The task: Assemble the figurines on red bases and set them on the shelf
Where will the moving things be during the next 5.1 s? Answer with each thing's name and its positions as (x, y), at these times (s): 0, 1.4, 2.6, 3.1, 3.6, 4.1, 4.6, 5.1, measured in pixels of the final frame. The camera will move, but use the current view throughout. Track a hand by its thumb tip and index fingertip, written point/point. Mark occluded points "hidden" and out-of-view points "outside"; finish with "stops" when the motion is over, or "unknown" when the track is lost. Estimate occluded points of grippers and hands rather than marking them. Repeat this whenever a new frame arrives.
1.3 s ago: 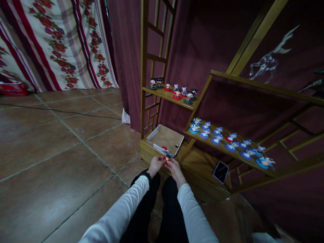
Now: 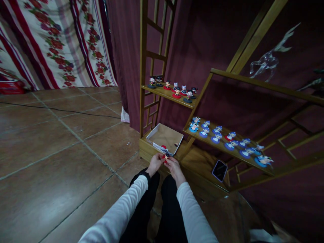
black-haired figurine on red base: (167, 158) (167, 158) (169, 158) (164, 157) (154, 81) (162, 84) (169, 87) (168, 88)
left hand: (166, 159)/(164, 158) (165, 159)/(165, 158) (167, 163)/(168, 156) (163, 161)/(164, 158) (159, 90)/(156, 89) unknown
right hand: (166, 160)/(167, 157) (166, 160)/(167, 156) (168, 160)/(169, 155) (166, 160)/(165, 155) (170, 160)/(167, 156) (172, 158)/(170, 155) stops

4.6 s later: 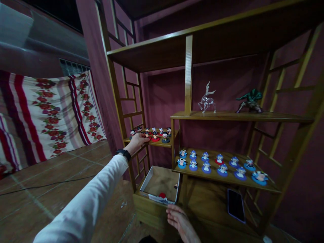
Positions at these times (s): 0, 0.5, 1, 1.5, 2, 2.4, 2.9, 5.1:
left hand: (151, 140)/(149, 140) (151, 139)/(148, 140) (148, 139)/(146, 137) (158, 140)/(154, 139) (159, 140)/(156, 141) (160, 141)/(156, 140) (167, 141)/(163, 140) (150, 140)/(148, 140)

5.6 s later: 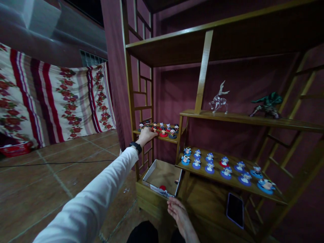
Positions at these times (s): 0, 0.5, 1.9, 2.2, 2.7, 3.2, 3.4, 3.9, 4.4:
round red base: (163, 188) (163, 188) (163, 188) (163, 188) (164, 188) (166, 188) (163, 176) (164, 198) (160, 208)
small black-haired figurine: (176, 182) (176, 182) (176, 182) (176, 182) (173, 178) (170, 175) (169, 174) (173, 197) (171, 204)
left hand: (157, 135)/(156, 134) (155, 134)/(154, 134) (156, 171)/(156, 169) (162, 182)/(163, 181) (164, 187)/(163, 185) (164, 185)/(165, 183) (163, 179)/(162, 177) (162, 193)/(166, 193) (160, 199)/(165, 201)
right hand: (173, 206)/(171, 200) (173, 206)/(171, 201) (171, 205)/(170, 202) (170, 204)/(169, 201) (172, 180)/(170, 178) (170, 179)/(169, 178) (167, 175)/(168, 175) (173, 198)/(174, 195) (168, 207)/(170, 201)

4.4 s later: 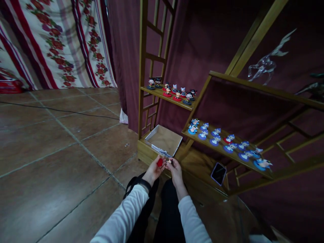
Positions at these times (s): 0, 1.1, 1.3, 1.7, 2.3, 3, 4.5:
small black-haired figurine: (170, 161) (165, 163) (165, 163) (164, 163) (161, 161) (165, 158) (165, 164)
left hand: (160, 156)/(164, 159) (160, 156)/(164, 161) (160, 156)/(164, 161) (163, 159)/(164, 160) (161, 159)/(164, 161) (166, 161)/(165, 158) (164, 162)/(164, 158)
right hand: (168, 163)/(170, 159) (165, 164)/(163, 160) (165, 164)/(163, 160) (164, 165)/(163, 158) (162, 164)/(162, 160) (165, 161)/(166, 158) (168, 161)/(166, 159)

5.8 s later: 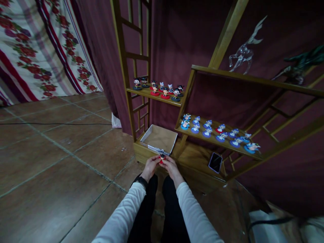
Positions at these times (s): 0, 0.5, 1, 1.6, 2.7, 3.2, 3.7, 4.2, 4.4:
round red base: (161, 163) (162, 162) (162, 163) hidden (134, 92) (142, 89) stops
small black-haired figurine: (163, 157) (162, 157) (165, 158) (166, 159) (133, 87) (141, 83) (142, 85) stops
left hand: (163, 159)/(162, 157) (163, 159)/(163, 156) (162, 164)/(163, 156) (161, 164)/(164, 156) (139, 96)/(136, 95) (148, 92)/(143, 85) unknown

